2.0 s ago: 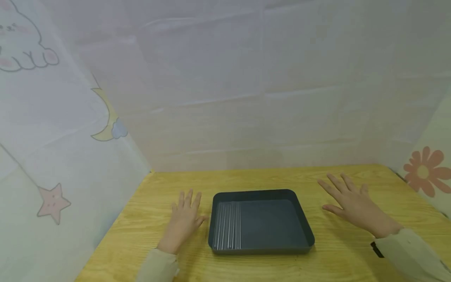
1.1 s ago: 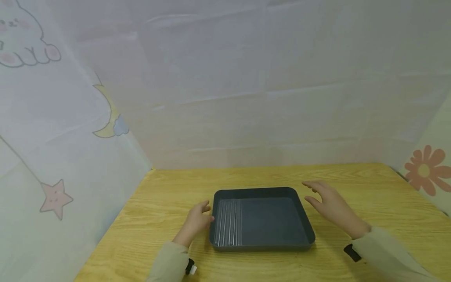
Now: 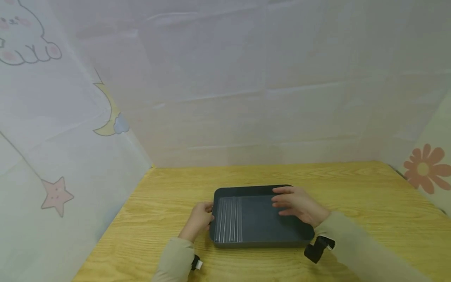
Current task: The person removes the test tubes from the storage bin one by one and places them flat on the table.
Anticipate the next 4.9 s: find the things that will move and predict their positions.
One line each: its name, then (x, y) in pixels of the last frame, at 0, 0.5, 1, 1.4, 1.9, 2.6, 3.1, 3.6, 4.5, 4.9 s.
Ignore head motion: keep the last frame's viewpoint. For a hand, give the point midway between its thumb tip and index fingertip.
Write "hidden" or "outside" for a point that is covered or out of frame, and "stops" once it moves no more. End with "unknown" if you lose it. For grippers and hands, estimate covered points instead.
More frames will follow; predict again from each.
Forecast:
clear glass test tube: (240, 219) (240, 219) (240, 219) (240, 219) (240, 219) (238, 220) (243, 218) (258, 212) (282, 213) (291, 211)
right hand: (279, 195) (268, 199) (254, 204) (252, 205) (247, 207) (241, 208) (243, 205) (256, 195) (280, 194) (289, 193)

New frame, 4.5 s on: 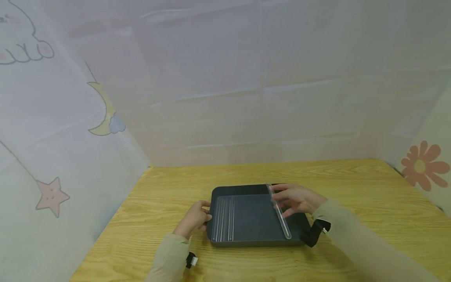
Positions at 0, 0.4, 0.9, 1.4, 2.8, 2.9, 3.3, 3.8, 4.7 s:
clear glass test tube: (278, 211) (287, 210) (296, 210) (305, 210) (328, 214) (328, 214) (325, 216) (323, 218) (320, 215)
right hand: (276, 193) (286, 192) (294, 190) (301, 191) (324, 196) (324, 196) (324, 199) stops

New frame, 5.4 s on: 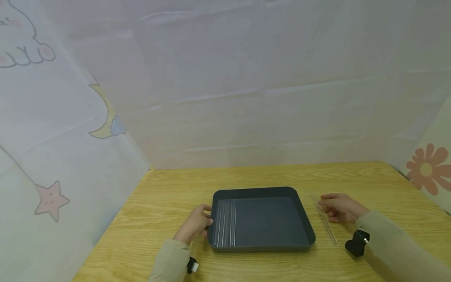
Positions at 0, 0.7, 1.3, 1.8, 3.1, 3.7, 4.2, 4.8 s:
right hand: (327, 201) (326, 197) (314, 188) (303, 187) (280, 186) (270, 189) (260, 192) (252, 196)

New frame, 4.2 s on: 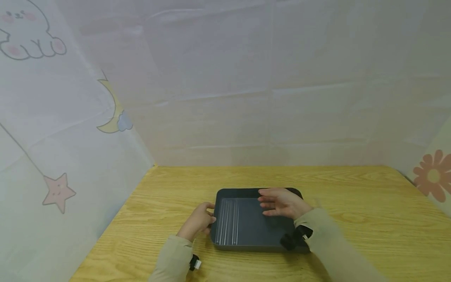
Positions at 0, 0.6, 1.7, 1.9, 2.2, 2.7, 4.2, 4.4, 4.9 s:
clear glass test tube: (235, 222) (235, 222) (235, 222) (235, 222) (234, 220) (234, 219) (264, 213) (268, 213) (274, 213)
right hand: (263, 192) (255, 195) (245, 208) (244, 207) (240, 207) (239, 208) (263, 196) (266, 195) (273, 195)

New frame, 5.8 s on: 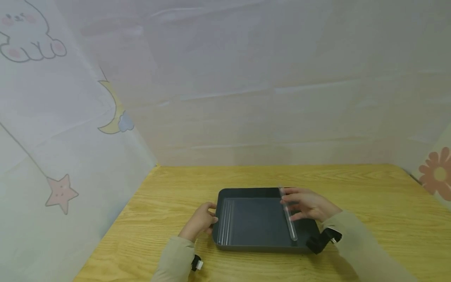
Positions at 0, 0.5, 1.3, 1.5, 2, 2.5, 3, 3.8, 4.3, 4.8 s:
clear glass test tube: (288, 214) (294, 214) (308, 213) (309, 213) (315, 214) (322, 214) (333, 217) (343, 219) (349, 220) (350, 221)
right hand: (288, 195) (293, 195) (306, 192) (308, 193) (313, 194) (320, 195) (329, 196) (343, 199) (346, 201) (346, 202)

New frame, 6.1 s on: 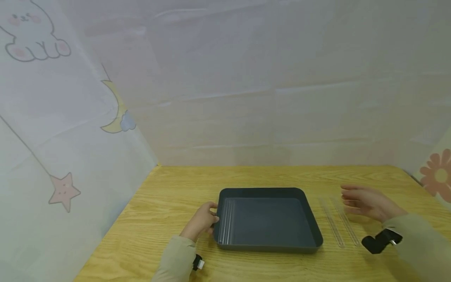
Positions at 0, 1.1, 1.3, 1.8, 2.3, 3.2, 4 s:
right hand: (345, 190) (317, 187) (311, 186) (296, 184) (284, 185) (269, 192) (252, 201)

